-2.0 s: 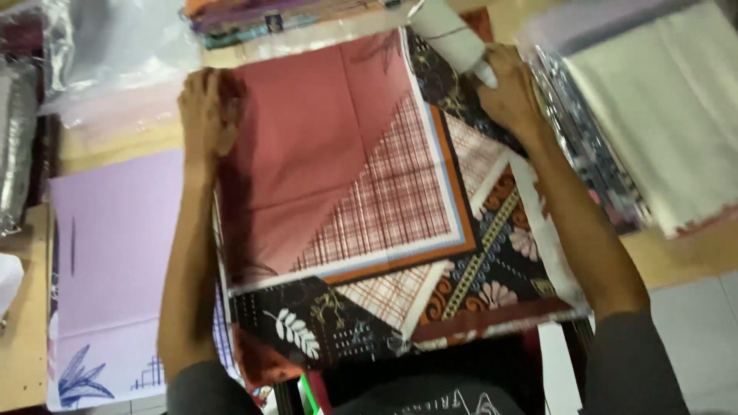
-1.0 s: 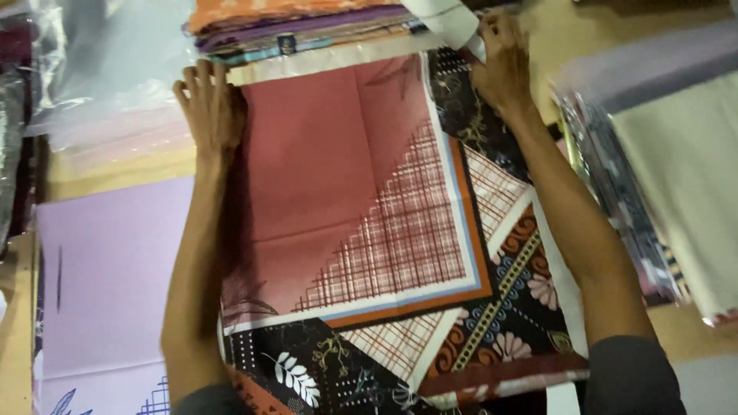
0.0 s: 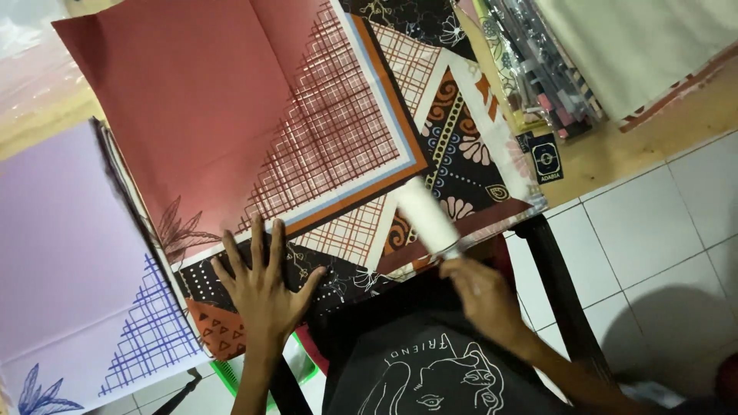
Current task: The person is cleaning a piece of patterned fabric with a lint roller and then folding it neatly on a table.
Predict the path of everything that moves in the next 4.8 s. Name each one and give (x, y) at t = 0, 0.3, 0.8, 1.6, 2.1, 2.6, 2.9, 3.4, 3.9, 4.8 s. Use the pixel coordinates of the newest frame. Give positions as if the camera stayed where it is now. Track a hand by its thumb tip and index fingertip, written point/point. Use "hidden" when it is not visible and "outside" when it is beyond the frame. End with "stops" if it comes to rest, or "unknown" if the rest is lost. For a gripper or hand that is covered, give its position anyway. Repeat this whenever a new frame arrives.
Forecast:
red and black patterned scarf: (311, 150) (307, 151) (317, 154) (301, 124) (302, 122) (287, 130) (287, 128) (300, 128) (300, 125) (292, 135)
white lint roller: (431, 226) (547, 172) (438, 232) (272, 187) (250, 323) (276, 181) (282, 184) (322, 160) (469, 77) (510, 173)
left hand: (326, 270)/(277, 217) (326, 271)/(274, 220) (326, 270)/(276, 217) (156, 145)/(163, 141) (163, 130)/(158, 140) (204, 191)/(187, 167) (248, 231)/(210, 196) (268, 201)/(218, 159) (268, 204)/(216, 157) (303, 272)/(253, 223)
right hand: (456, 275)/(444, 274) (553, 228)/(538, 224) (458, 281)/(448, 279) (317, 195)/(307, 173) (289, 300)/(281, 296) (316, 231)/(314, 217) (317, 227)/(310, 224) (344, 213)/(337, 209) (479, 130)/(469, 125) (510, 223)/(502, 215)

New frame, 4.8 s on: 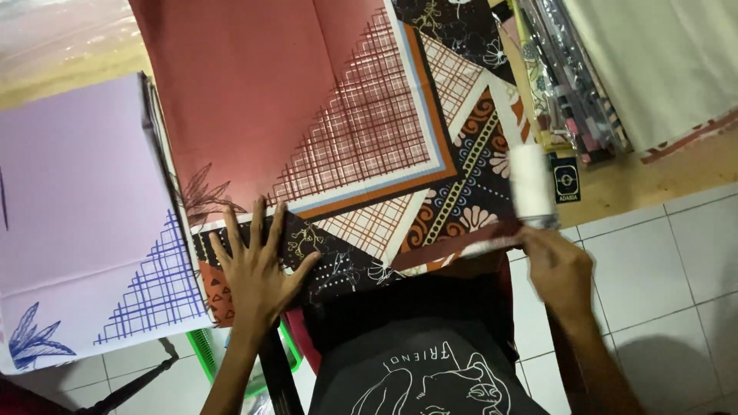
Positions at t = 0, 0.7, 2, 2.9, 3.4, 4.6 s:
white lint roller: (533, 194) (485, 219) (520, 86) (480, 129) (542, 144) (501, 167)
left hand: (321, 256)/(281, 201) (324, 269)/(283, 212) (364, 101)/(350, 51) (472, 73)/(486, 30) (476, 37)/outside (473, 77)/(476, 20)
right hand: (526, 242)/(519, 233) (497, 271)/(488, 255) (520, 133)/(511, 130) (490, 177)/(485, 162) (524, 194)/(524, 184) (513, 219)/(514, 201)

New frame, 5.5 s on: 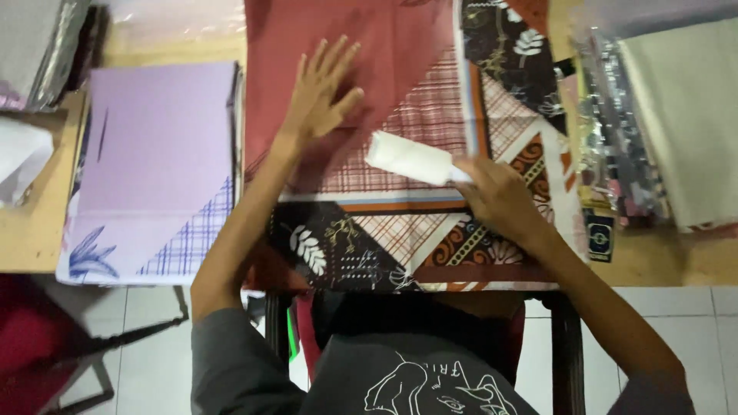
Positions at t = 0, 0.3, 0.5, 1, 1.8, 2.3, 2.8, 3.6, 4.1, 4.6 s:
red and black patterned scarf: (409, 121) (409, 128) (408, 131) (407, 127) (395, 135) (413, 132) (408, 138) (406, 137) (403, 142) (395, 146)
white lint roller: (421, 161) (340, 175) (339, 261) (279, 194) (491, 236) (523, 264) (513, 284) (536, 278) (452, 263) (616, 264)
left hand: (363, 90)/(357, 46) (310, 91)/(309, 59) (310, 93)/(310, 60) (308, 103)/(311, 58) (320, 194)/(302, 149) (343, 247)/(330, 192) (348, 297)/(348, 237) (337, 292)/(336, 236) (332, 243)/(308, 191) (328, 245)/(304, 192)
right hand: (456, 180)/(452, 165) (373, 183)/(369, 171) (380, 252)/(370, 249) (314, 198)/(311, 187) (507, 260)/(519, 236) (535, 294)/(547, 258) (549, 300)/(539, 276) (550, 307)/(555, 281) (461, 308)/(469, 300) (587, 320)/(608, 312)

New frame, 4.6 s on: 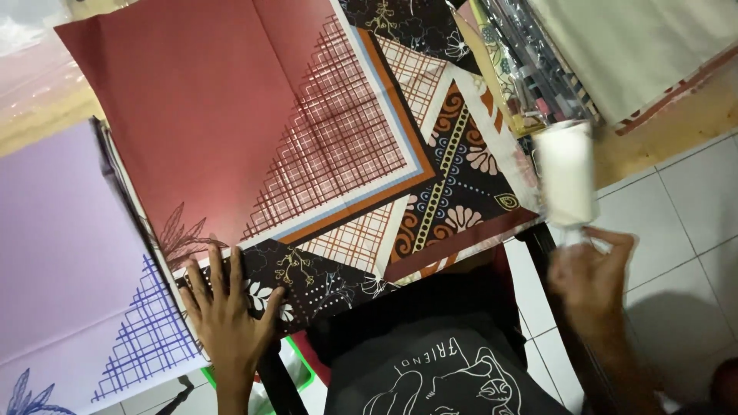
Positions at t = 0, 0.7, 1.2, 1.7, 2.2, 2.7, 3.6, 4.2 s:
red and black patterned scarf: (309, 156) (311, 147) (316, 144) (313, 136) (314, 147) (316, 145) (342, 182) (350, 213)
white lint roller: (568, 190) (543, 145) (409, 111) (393, 107) (482, 38) (494, 48) outside outside
left hand: (283, 288)/(232, 244) (255, 236)/(212, 194) (287, 165)/(248, 113) (288, 165)/(249, 112) (289, 166)/(249, 114) (270, 23)/outside (335, 176)/(339, 162) (343, 232)/(341, 235)
right hand: (561, 255)/(576, 239) (547, 206)/(562, 189) (427, 160)/(420, 158) (422, 165)/(412, 162) (484, 104)/(474, 106) (488, 114)/(475, 110) (498, 51)/(482, 60) (414, 17)/outside

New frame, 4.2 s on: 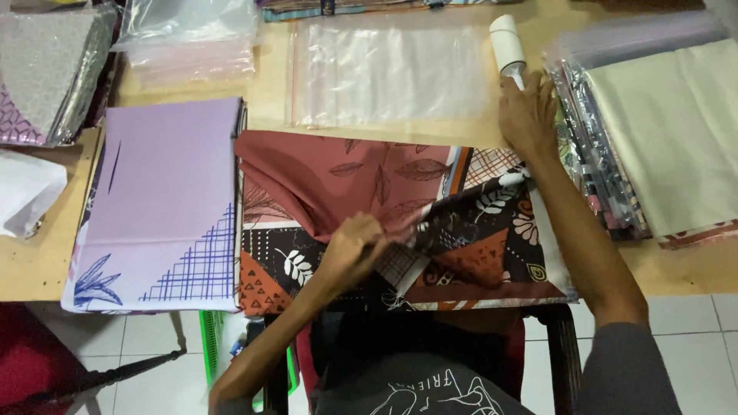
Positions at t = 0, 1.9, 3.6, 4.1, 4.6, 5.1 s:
red and black patterned scarf: (398, 225) (376, 324) (405, 295) (418, 384) (420, 288) (408, 221)
white lint roller: (509, 52) (493, 88) stops
left hand: (386, 238)/(383, 241) outside (147, 256)/(100, 261) outside (241, 210)/(224, 219) (307, 146)/(290, 157)
right hand: (500, 97)/(502, 82) (349, 156)/(352, 150) unknown

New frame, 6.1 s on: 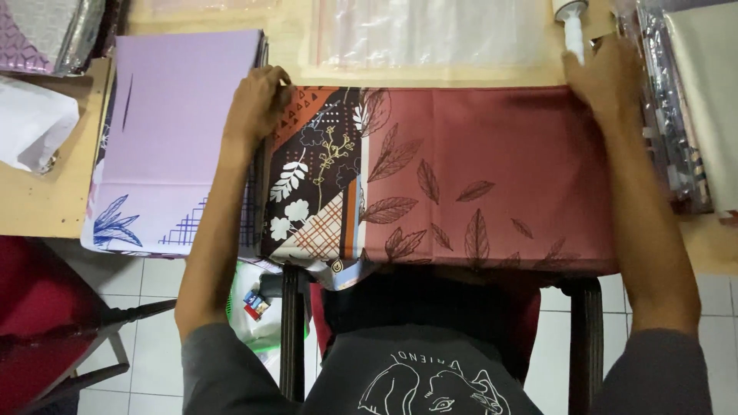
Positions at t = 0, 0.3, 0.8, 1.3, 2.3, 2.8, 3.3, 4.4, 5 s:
white lint roller: (571, 14) (599, 18) (570, 95) (478, 217) (557, 212) (501, 229) (684, 212) (667, 45) (531, 44)
left hand: (284, 87)/(284, 89) (275, 94)/(281, 94) (396, 177)/(380, 128) (396, 222)/(377, 166) (379, 216)/(351, 157) (378, 216)/(351, 156) (374, 214)/(349, 158) (404, 138)/(410, 98) (322, 112)/(322, 94)
right hand: (575, 48)/(598, 54) (590, 17)/(625, 19) (563, 168)/(572, 158) (479, 287)/(472, 277) (539, 293)/(525, 289) (498, 317)/(487, 305) (619, 290)/(616, 277) (605, 150)/(604, 142) (540, 106)/(548, 91)

